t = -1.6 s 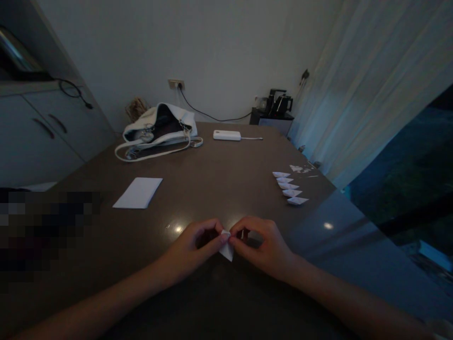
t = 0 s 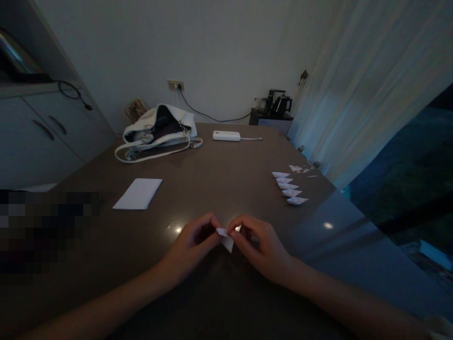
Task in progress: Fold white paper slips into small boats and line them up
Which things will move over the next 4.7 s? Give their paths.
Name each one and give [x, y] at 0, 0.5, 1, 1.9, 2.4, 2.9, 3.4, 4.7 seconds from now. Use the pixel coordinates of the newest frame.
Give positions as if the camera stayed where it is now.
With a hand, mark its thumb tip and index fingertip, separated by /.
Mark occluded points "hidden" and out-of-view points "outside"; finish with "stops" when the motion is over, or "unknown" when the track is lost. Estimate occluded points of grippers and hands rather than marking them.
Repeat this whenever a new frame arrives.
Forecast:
folded white paper slip: [226, 239] [225, 243] [226, 237] [228, 231] [228, 240] [224, 249] [225, 253] [230, 242]
left hand: [227, 233]/[223, 239] [230, 236]/[223, 241] [230, 238]/[228, 240] [227, 233]/[221, 229] [228, 231]/[227, 235] [227, 232]/[221, 246] [228, 236]/[217, 252] [230, 245]/[221, 259]
right hand: [231, 237]/[228, 236] [227, 241]/[227, 236] [232, 240]/[233, 239] [232, 231]/[231, 219] [226, 236]/[234, 246] [225, 238]/[234, 256] [225, 239]/[238, 258] [229, 235]/[233, 243]

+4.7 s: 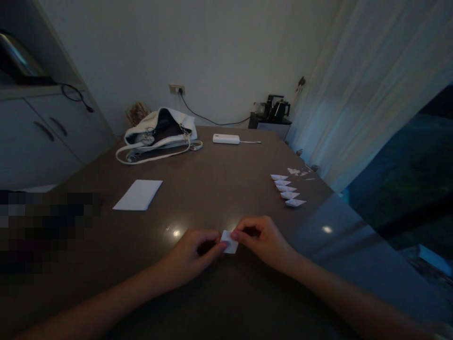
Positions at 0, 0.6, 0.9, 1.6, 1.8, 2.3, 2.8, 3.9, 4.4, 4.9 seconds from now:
folded white paper slip: [229, 242] [226, 242] [225, 239] [225, 244] [228, 249] [226, 255] [226, 254] [224, 250] stops
left hand: [229, 244]/[220, 259] [221, 244]/[221, 252] [222, 244]/[223, 248] [215, 243]/[219, 247] [215, 249]/[221, 253] [219, 259]/[219, 258] [218, 253]/[218, 256] [217, 249]/[215, 250] [216, 243]/[211, 246] [216, 243]/[209, 246]
right hand: [228, 235]/[232, 243] [230, 245]/[231, 247] [233, 240]/[236, 247] [232, 250]/[227, 247] [235, 253]/[234, 256] [234, 258]/[233, 263] [234, 258]/[231, 262] [234, 245]/[234, 247] stops

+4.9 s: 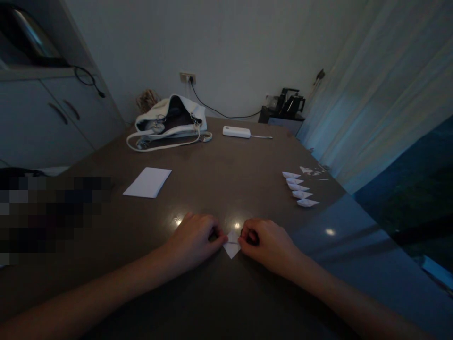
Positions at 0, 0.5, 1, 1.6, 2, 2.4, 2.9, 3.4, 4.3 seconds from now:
left hand: [225, 237]/[218, 239] [224, 238]/[224, 236] [222, 228]/[228, 232] [216, 242]/[228, 248] [216, 242]/[229, 247] [217, 242]/[229, 247] [216, 242]/[230, 247] [214, 244]/[227, 248] [223, 246]/[219, 244]
right hand: [244, 241]/[245, 243] [245, 242]/[233, 243] [250, 243]/[233, 244] [262, 244]/[245, 249] [261, 240]/[247, 243] [242, 241]/[246, 243] [248, 241]/[243, 243] [252, 246]/[238, 249] [255, 248]/[247, 251]

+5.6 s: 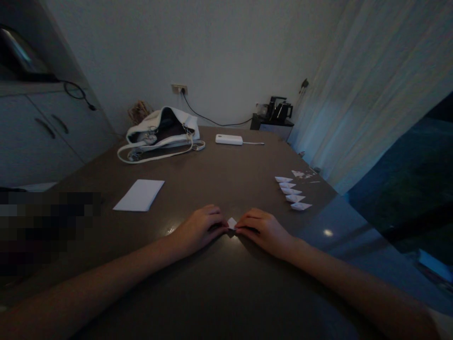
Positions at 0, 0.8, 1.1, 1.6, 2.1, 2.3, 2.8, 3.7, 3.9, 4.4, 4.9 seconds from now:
left hand: [227, 228]/[227, 229] [227, 223]/[221, 225] [226, 222]/[222, 224] [226, 220]/[221, 223] [225, 220]/[226, 218] [226, 221]/[231, 223] [220, 223]/[228, 227] [212, 225]/[226, 228] stops
right hand: [238, 230]/[235, 230] [237, 224]/[242, 225] [237, 224]/[240, 224] [239, 224]/[242, 225] [238, 224]/[238, 220] [237, 224]/[235, 220] [237, 225]/[235, 226] [255, 224]/[236, 228] [256, 224]/[237, 229] [253, 226]/[239, 228] [248, 229]/[233, 230]

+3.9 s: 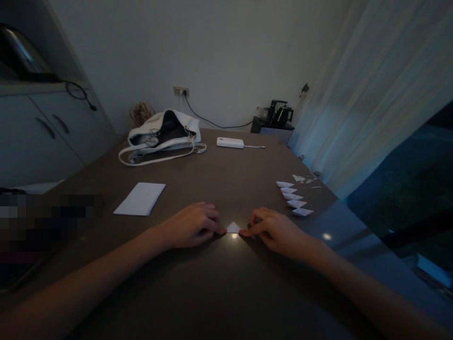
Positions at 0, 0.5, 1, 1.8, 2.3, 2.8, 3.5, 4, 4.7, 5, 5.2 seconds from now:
left hand: [213, 230]/[226, 235] [214, 232]/[225, 235] [213, 231]/[226, 235] [212, 234]/[227, 236] [217, 234]/[223, 236] [224, 237]/[230, 235] [222, 235]/[228, 235] [223, 233]/[225, 229] [227, 230]/[231, 228] [227, 231]/[231, 228] [231, 233]/[235, 224]
right hand: [258, 230]/[240, 236] [256, 233]/[241, 234] [251, 236]/[235, 236] [258, 233]/[244, 236] [257, 235]/[244, 237] [250, 241]/[240, 237] [259, 236]/[246, 238] [246, 234]/[245, 232] [240, 233]/[239, 231] [237, 241]/[239, 233] [238, 232]/[238, 230]

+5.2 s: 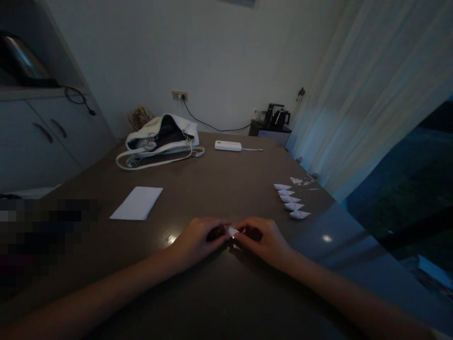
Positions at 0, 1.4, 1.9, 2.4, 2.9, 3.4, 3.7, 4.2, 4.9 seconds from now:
folded white paper slip: [232, 231] [232, 238] [232, 239] [232, 241] [234, 239] [232, 237] [231, 236] [232, 238] [232, 251]
left hand: [228, 238]/[232, 228] [233, 240]/[236, 238] [233, 237]/[236, 237] [234, 239]/[235, 239] [237, 248]/[233, 244] [233, 245]/[228, 246] [237, 242]/[227, 247] [233, 241]/[226, 250] [231, 252]/[227, 257]
right hand: [235, 236]/[235, 234] [233, 238]/[232, 234] [235, 238]/[233, 235] [237, 243]/[233, 236] [235, 241]/[236, 235] [235, 238]/[234, 236] [231, 245]/[233, 238] [233, 236]/[235, 240] [231, 254]/[239, 258]

